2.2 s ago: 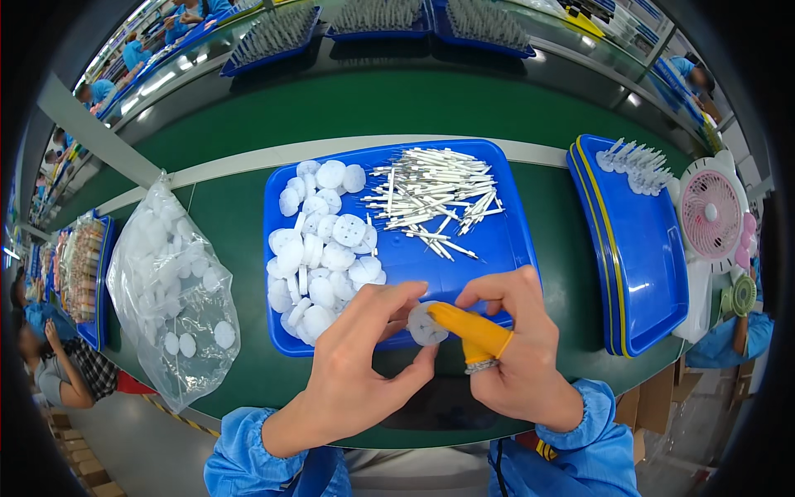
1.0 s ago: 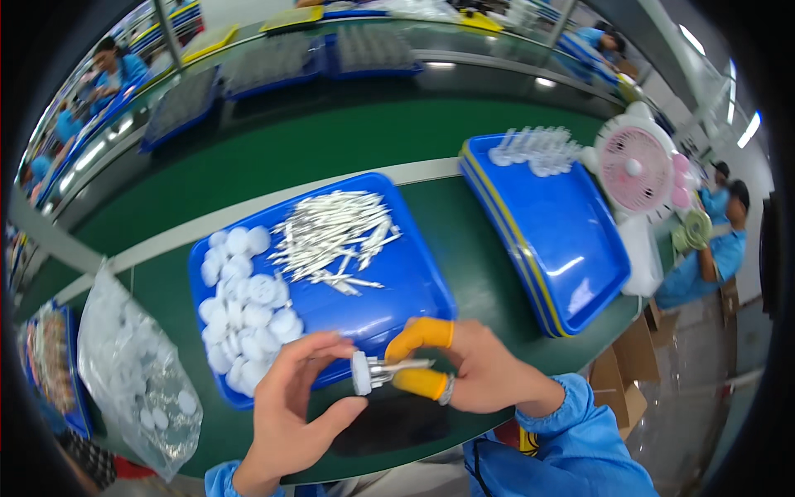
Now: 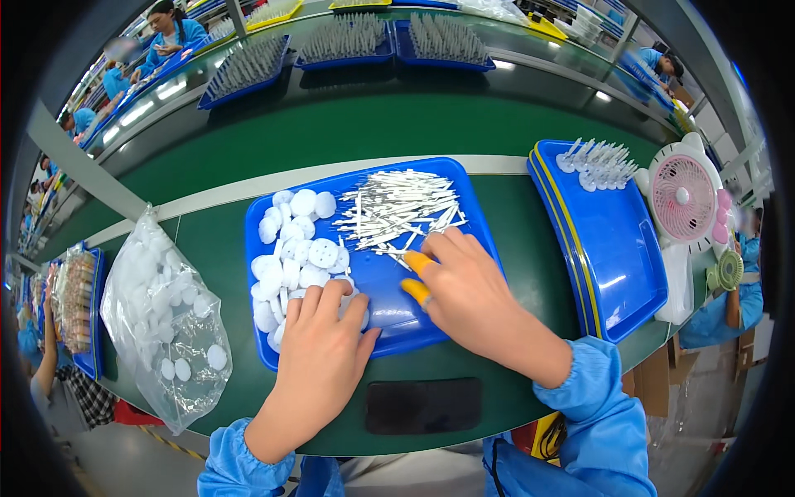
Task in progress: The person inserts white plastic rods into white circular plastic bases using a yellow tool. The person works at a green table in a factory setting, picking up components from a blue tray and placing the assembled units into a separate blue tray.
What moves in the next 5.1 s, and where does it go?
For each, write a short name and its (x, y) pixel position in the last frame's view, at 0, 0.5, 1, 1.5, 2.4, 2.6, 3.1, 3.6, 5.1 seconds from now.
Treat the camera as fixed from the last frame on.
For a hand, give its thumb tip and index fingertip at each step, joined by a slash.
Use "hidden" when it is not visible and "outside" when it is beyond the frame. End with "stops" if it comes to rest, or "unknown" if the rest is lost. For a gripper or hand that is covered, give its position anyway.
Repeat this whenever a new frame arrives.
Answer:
white round plastic base: (323, 253) (323, 253) hidden hidden (292, 275) (337, 296) (385, 293) (383, 306) (359, 300)
thin white rod: hidden hidden hidden hidden hidden (399, 305) (442, 289) (402, 321) (395, 327)
left hand: (370, 336)/(364, 302) (355, 347)/(350, 320) (352, 285)/(341, 252) (367, 317)/(355, 291) (297, 287)/(292, 278) (342, 301)/(337, 287) (382, 302)/(378, 289) (374, 317)/(378, 298) (360, 313)/(356, 295)
right hand: (420, 288)/(419, 270) (432, 285)/(420, 269) (384, 272)/(378, 264) (399, 267)/(383, 253) (383, 298)/(364, 285) (423, 323)/(402, 306) (449, 309)/(444, 293) (430, 347)/(414, 320) (438, 317)/(411, 288)

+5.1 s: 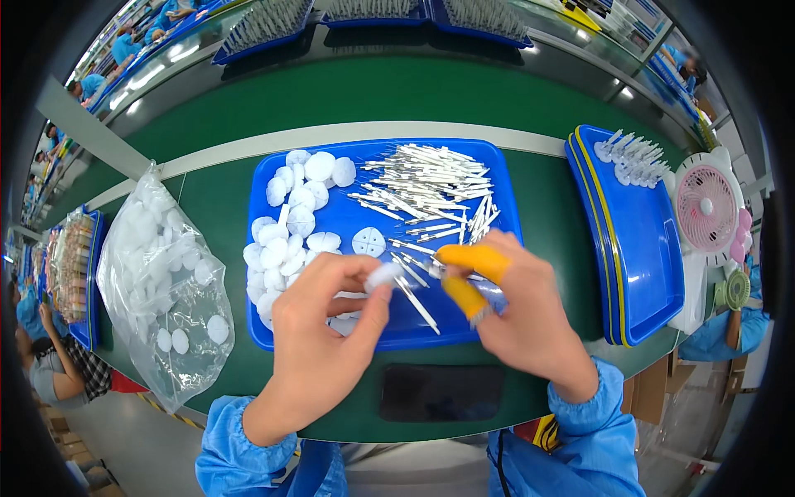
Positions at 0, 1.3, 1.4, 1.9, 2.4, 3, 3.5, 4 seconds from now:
white round plastic base: (383, 276) (403, 297) (403, 298) (383, 280) (373, 274) (400, 295) (404, 295) (405, 305)
thin white rod: (420, 308) hidden hidden (409, 313) (403, 311) (423, 333) (430, 323) hidden
thin white rod: (430, 252) (417, 305) (417, 306) (419, 306) (410, 306) (432, 328) hidden hidden
thin white rod: hidden hidden hidden hidden (436, 284) (424, 304) (423, 299) (416, 311)
left hand: (381, 290)/(378, 269) (396, 310)/(394, 298) (395, 311)/(394, 298) (379, 295)/(375, 275) (369, 288)/(366, 272) (393, 307)/(397, 289) (397, 310)/(394, 295) (405, 322)/(401, 302)
right hand: (464, 300)/(441, 266) (441, 343)/(428, 308) (441, 344)/(428, 309) (439, 315)/(427, 295) (461, 310)/(445, 281) (462, 344)/(450, 318) (460, 338)/(447, 312) (444, 352)/(432, 322)

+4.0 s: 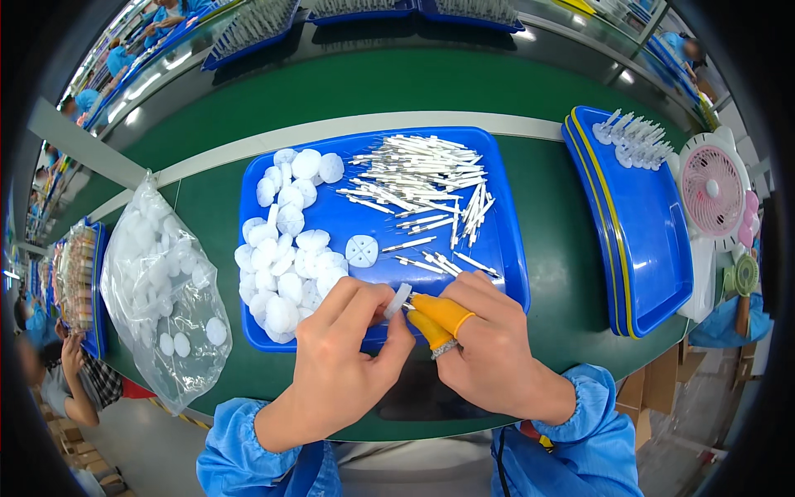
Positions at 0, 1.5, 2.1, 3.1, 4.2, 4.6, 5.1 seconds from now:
white round plastic base: (397, 301) (379, 285) (384, 288) (389, 294) (407, 305) (401, 306) (412, 310)
left hand: (399, 318)/(393, 298) (380, 297)/(376, 281) (380, 302)/(376, 290) (394, 322)/(388, 263) (408, 334)/(399, 267) (410, 334)/(399, 267) (413, 339)/(408, 271)
right hand: (440, 348)/(427, 318) (446, 327)/(415, 298) (434, 335)/(414, 301) (458, 336)/(422, 297) (465, 328)/(428, 289) (467, 342)/(437, 305) (459, 340)/(429, 309)

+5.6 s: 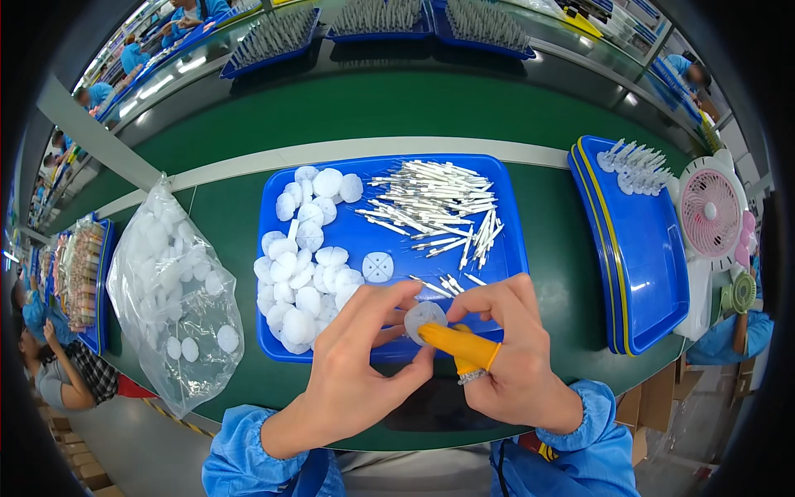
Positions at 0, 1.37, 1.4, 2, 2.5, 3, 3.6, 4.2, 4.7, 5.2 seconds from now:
white round plastic base: (425, 323) (585, 245) (606, 232) (617, 180) stops
white round plastic base: (378, 267) (372, 268) (372, 267) (378, 275) (372, 279) (397, 304) (396, 301) (404, 316) (385, 292) (398, 305)
thin white rod: hidden hidden hidden hidden (427, 285) (420, 313) (422, 311) (415, 324) (409, 319) (422, 340)
thin white rod: hidden hidden hidden hidden hidden hidden hidden hidden (461, 295) (412, 321)
left hand: (418, 354)/(420, 285) (373, 281)/(372, 251) (372, 281)/(370, 253) (379, 281)/(375, 268) (371, 282)/(367, 262) (397, 309)/(396, 298) (392, 312)/(392, 296) (402, 331)/(397, 313) (379, 305)/(378, 285) (392, 314)/(396, 297)
right hand: (467, 371)/(441, 340) (601, 251)/(603, 235) (621, 239)/(621, 222) (631, 175)/(631, 164) (445, 310)/(446, 302) (445, 353)/(435, 323) (454, 352)/(444, 324) (440, 363)/(431, 330) (472, 313)/(468, 297) (453, 359)/(434, 335)

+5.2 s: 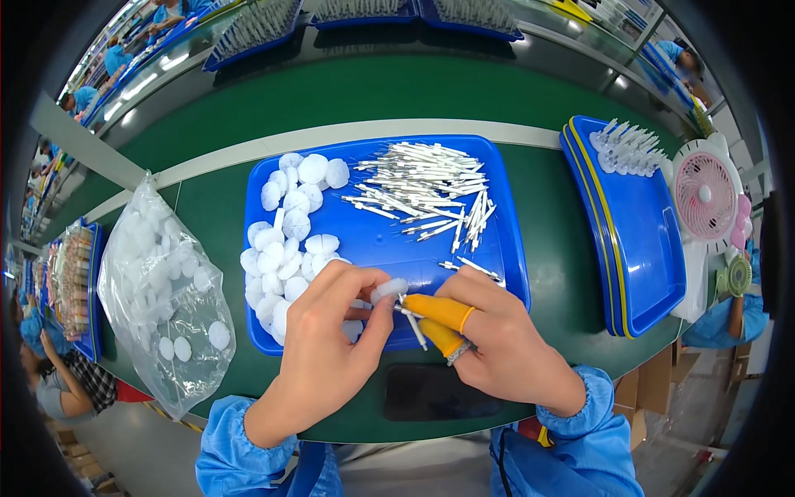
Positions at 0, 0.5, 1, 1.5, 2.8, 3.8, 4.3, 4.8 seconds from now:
white round plastic base: (389, 292) (385, 293) (389, 291) (395, 303) (394, 294) (402, 304) (381, 288) (381, 284)
thin white rod: (416, 328) (411, 303) (413, 301) hidden hidden hidden (402, 326) (398, 329)
thin white rod: (405, 308) (409, 296) (412, 294) (407, 311) (423, 315) (413, 317) (408, 318) (406, 324)
thin white rod: hidden hidden hidden (466, 270) (420, 295) (412, 307) stops
thin white rod: (478, 268) (478, 268) (478, 268) (478, 268) (478, 268) (478, 268) (433, 279) (451, 284)
left hand: (384, 302)/(387, 284) (387, 303)/(374, 294) (393, 304)/(378, 295) (392, 319)/(388, 301) (393, 310)/(387, 294) (399, 322)/(396, 301) (383, 301)/(377, 285) (377, 292)/(369, 285)
right hand: (449, 346)/(428, 322) (450, 334)/(423, 297) (449, 337)/(429, 300) (437, 349)/(422, 315) (454, 320)/(431, 293) (434, 332)/(418, 307) (469, 304)/(447, 275) (471, 310)/(454, 281)

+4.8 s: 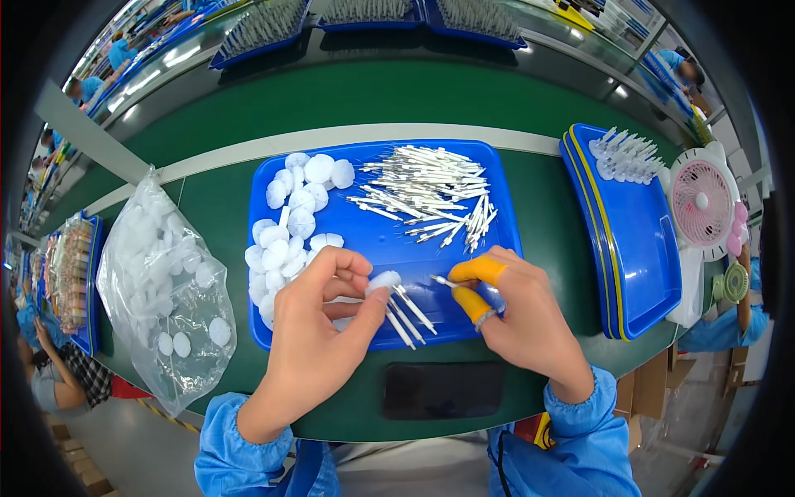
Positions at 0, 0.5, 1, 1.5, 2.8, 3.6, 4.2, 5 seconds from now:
white round plastic base: (384, 283) (398, 294) (397, 298) (402, 288) (411, 304) stops
thin white rod: (400, 328) (415, 336) hidden hidden hidden hidden hidden hidden
thin white rod: (416, 309) (430, 321) hidden hidden hidden hidden hidden hidden
thin white rod: (452, 285) (424, 301) (412, 304) (418, 294) hidden hidden hidden hidden
left hand: (380, 292)/(372, 285) (395, 307)/(391, 296) (388, 313)/(386, 300) (400, 306)/(386, 271) (406, 331)/(405, 268) (412, 336)/(413, 268) (412, 338)/(413, 270) (414, 333)/(409, 263)
right hand: (471, 311)/(455, 282) (461, 337)/(435, 299) (443, 342)/(424, 311) (443, 330)/(424, 297) (463, 340)/(429, 303) (464, 344)/(431, 307) (464, 339)/(430, 306) (461, 350)/(428, 319)

